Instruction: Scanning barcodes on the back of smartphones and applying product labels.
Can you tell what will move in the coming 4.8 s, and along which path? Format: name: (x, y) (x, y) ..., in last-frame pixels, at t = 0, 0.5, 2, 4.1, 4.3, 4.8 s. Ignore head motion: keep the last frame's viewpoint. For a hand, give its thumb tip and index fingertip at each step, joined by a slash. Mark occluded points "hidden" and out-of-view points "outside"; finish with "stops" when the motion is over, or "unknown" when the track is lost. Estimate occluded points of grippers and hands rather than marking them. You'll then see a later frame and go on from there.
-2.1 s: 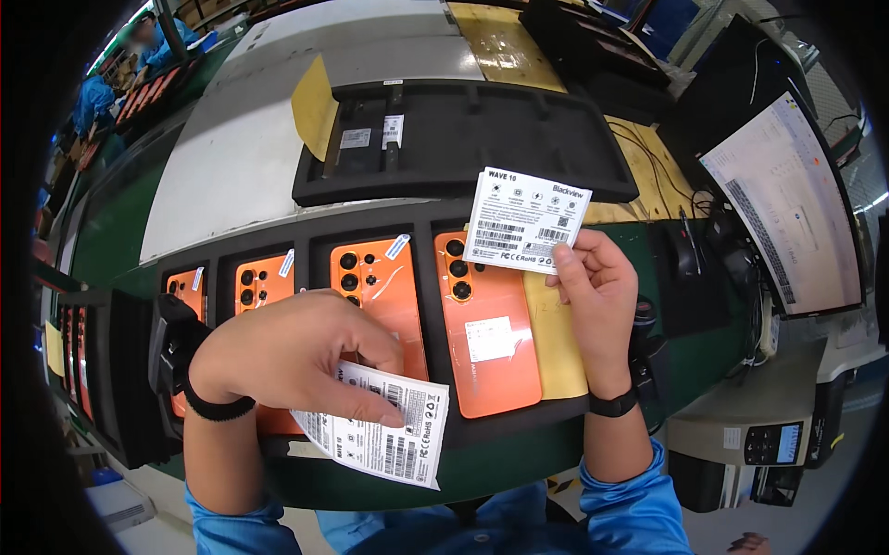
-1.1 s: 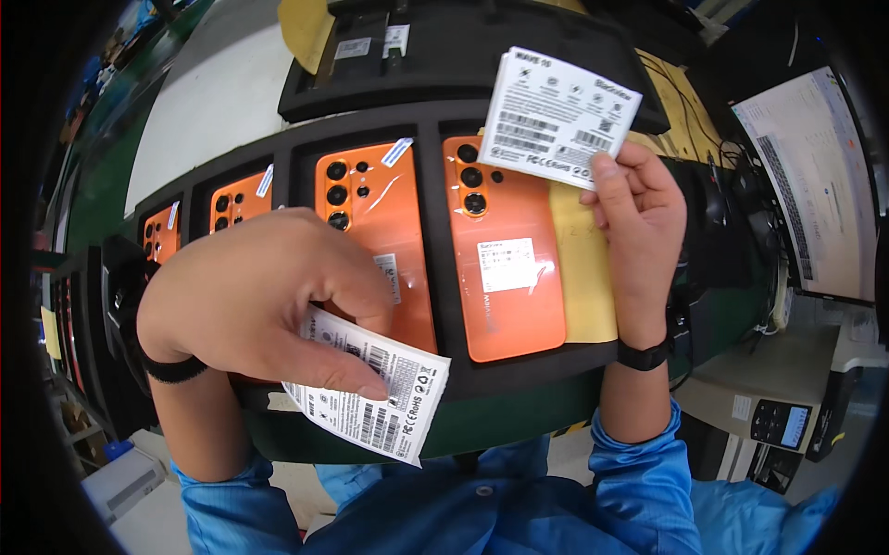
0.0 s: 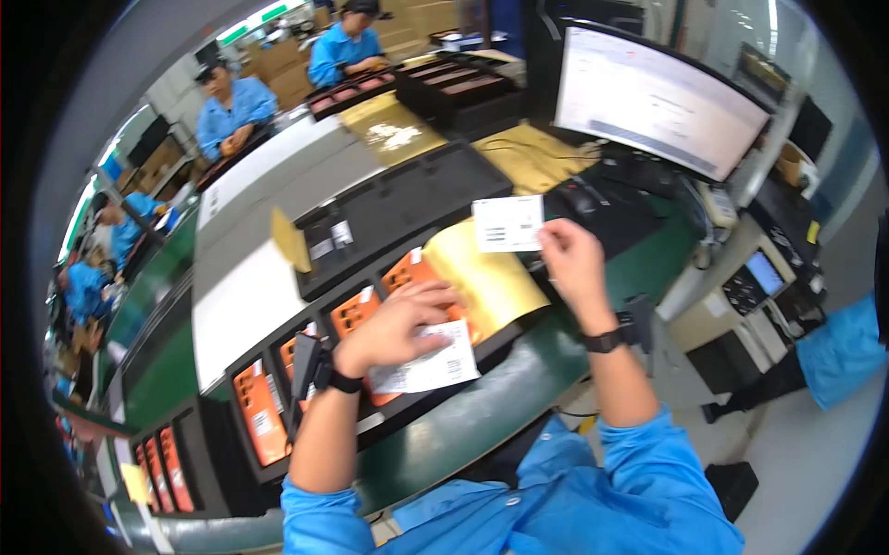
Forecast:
white product label: (507, 223) (449, 286) hidden hidden hidden hidden
white barcode label strip: (428, 361) (401, 329) (324, 331) (391, 397) (358, 395) (314, 292)
white product label: hidden hidden hidden (360, 254) (371, 330) (396, 333)
orange smartphone: (417, 277) (440, 316) stops
orange smartphone: (364, 333) (364, 333) (364, 333) (341, 317) (321, 314) (366, 354)
left hand: (442, 346)/(446, 330) (400, 317)/(393, 312) (297, 288)/(304, 298) (375, 366)/(373, 361) (340, 360)/(339, 359) (288, 316)/(288, 318)
right hand: (539, 234)/(538, 233) (448, 245)/(446, 231) (347, 235)/(349, 251) (369, 229)/(369, 229) (371, 305)/(374, 303) (329, 286)/(336, 286)

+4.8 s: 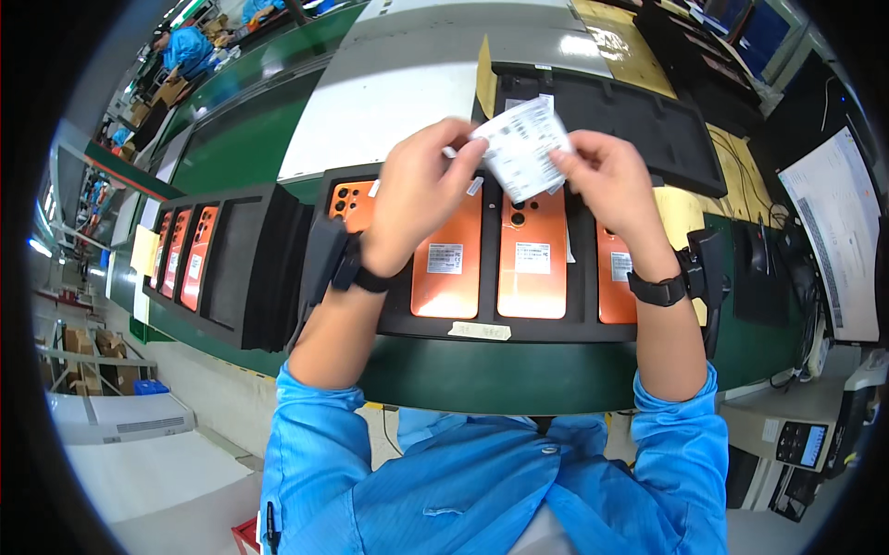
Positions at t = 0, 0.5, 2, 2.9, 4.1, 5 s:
white barcode label strip: (525, 147) (543, 129) (482, 251) hidden hidden hidden
black foam tray of phones: (490, 257) (490, 257) (493, 252) (428, 23) (413, 52) (413, 52)
empty black foam tray with yellow paper: (604, 125) (604, 125) (604, 125) (604, 125) (569, 39) (634, 64)
orange smartphone: (618, 275) (618, 275) (618, 275) (516, 11) hidden (494, 29)
orange smartphone: (532, 253) (532, 253) (532, 253) (452, 15) hidden (445, 39)
orange smartphone: (447, 257) (448, 242) (439, 242) (381, 28) (395, 51) (395, 51)
left hand: (486, 153)/(481, 154) (464, 280)/(478, 261) (305, 298)/(293, 278) (400, 31)/(411, 30) (452, 66)/(463, 58) (538, 123)/(543, 111)
right hand: (554, 156)/(553, 159) (573, 137)/(567, 141) (677, 327)/(687, 310) (647, 368)/(665, 353) (631, 368)/(650, 351) (718, 341)/(742, 326)

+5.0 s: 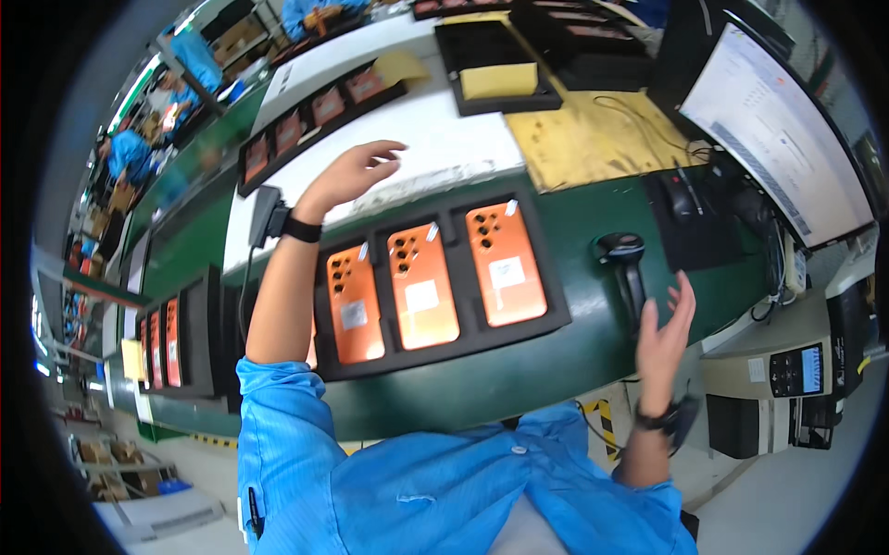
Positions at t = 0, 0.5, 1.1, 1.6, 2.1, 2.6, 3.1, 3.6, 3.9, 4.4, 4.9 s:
black barcode scanner: (626, 271) (584, 295) (571, 285) (507, 301) (475, 320) (375, 328) (384, 336) (336, 343) (338, 341) (331, 345) (655, 239)
left hand: (396, 166)/(403, 151) (278, 325)/(269, 301) (287, 265)/(287, 243) (283, 262)/(285, 247) (284, 263)/(284, 250) (280, 269)/(281, 257) (284, 266)/(285, 254) (295, 269)/(294, 256) stops
right hand: (649, 305)/(673, 280) (604, 293)/(563, 294) (581, 283)/(554, 291) (515, 304)/(490, 308) (476, 319)/(458, 326) (373, 335)/(368, 351) (375, 333)/(368, 343) (328, 343)/(321, 358) (330, 344)/(324, 358) (317, 350)/(317, 360) (641, 267)/(632, 246)

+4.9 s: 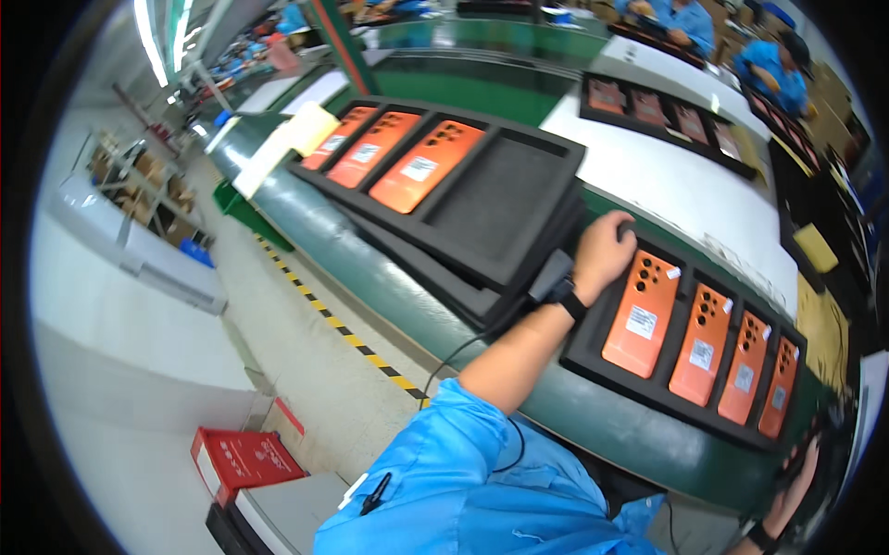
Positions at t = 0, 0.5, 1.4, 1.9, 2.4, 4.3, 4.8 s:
black barcode scanner: (822, 430) (810, 441) (789, 437) stops
left hand: (627, 233)/(628, 218) (800, 384)/(811, 377) (796, 462)/(805, 453) (714, 450)/(725, 454) (709, 441)/(719, 447) (710, 453)/(718, 456) (711, 455)/(718, 457)
right hand: (810, 441)/(809, 425) (796, 449)/(797, 442) (704, 477)/(705, 474) outside unknown

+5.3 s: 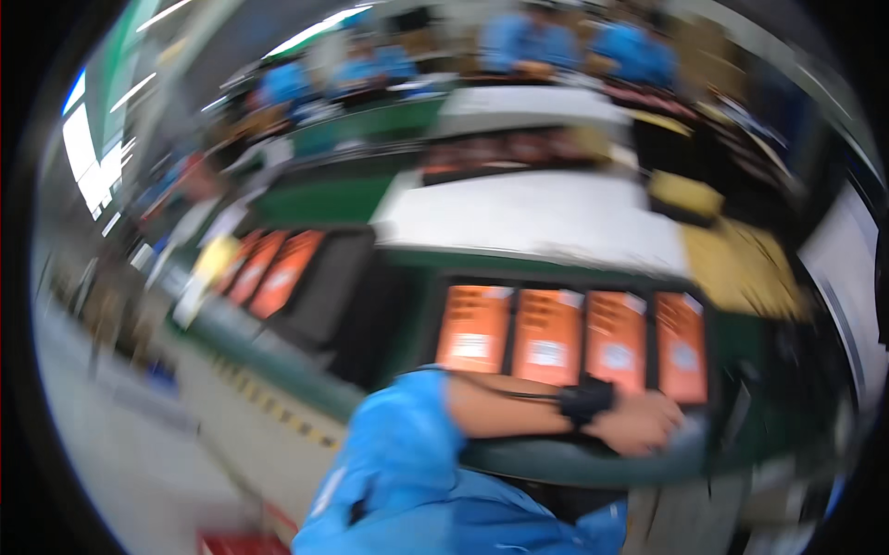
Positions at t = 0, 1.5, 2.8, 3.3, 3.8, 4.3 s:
white barcode label strip: hidden (764, 547) (622, 446) (601, 443) (620, 433) (640, 429)
white product label: hidden hidden hidden hidden (726, 421) (729, 371)
orange smartphone: (681, 347) (681, 347) (681, 347) (681, 347) (681, 347) (668, 326)
left hand: (636, 460)/(652, 453) (620, 435)/(638, 435) (641, 438)/(637, 430) (639, 454)/(630, 450) (639, 400)/(628, 399) (664, 397)/(679, 383)

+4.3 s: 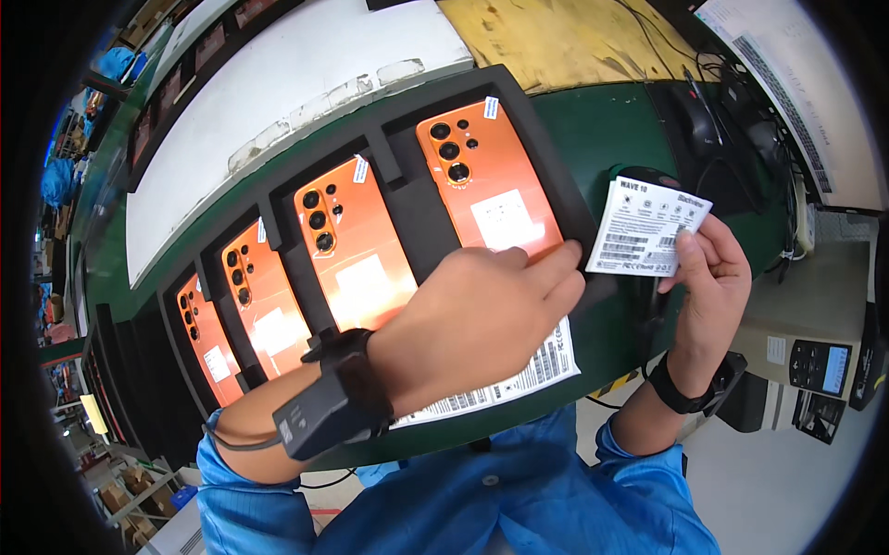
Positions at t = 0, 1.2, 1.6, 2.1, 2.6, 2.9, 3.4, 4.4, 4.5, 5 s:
white barcode label strip: (507, 382) (527, 371) (523, 371) (507, 357) (404, 438) (381, 438) (372, 364) (251, 211) (241, 226) (240, 232)
white product label: (646, 229) (620, 220) (545, 218) (548, 254) (548, 254) (548, 254) (548, 254) hidden hidden hidden
white product label: hidden hidden hidden hidden hidden (487, 379) (508, 142) (362, 215) stops
orange smartphone: (489, 187) (482, 178) (477, 177) (467, 225) stops
orange smartphone: (356, 257) (356, 257) (356, 257) (356, 257) (356, 257) (356, 257) (329, 229) (353, 285) stops
left hand: (531, 314)/(553, 280) (519, 307)/(537, 294) (514, 307)/(533, 295) (518, 316)/(500, 303) (389, 403)/(387, 387) (362, 414)/(366, 405) (403, 309)/(404, 294) (219, 203)/(234, 194) (226, 211)/(233, 199) (229, 222)/(234, 219)
right hand: (679, 236)/(682, 208) (658, 225)/(659, 218) (568, 236)/(574, 227) (601, 318)/(602, 290) (420, 411)/(425, 400) (447, 345)/(445, 330) (541, 128)/(541, 87) (251, 133)/(252, 108) (229, 161)/(220, 133) (222, 213)/(230, 201)

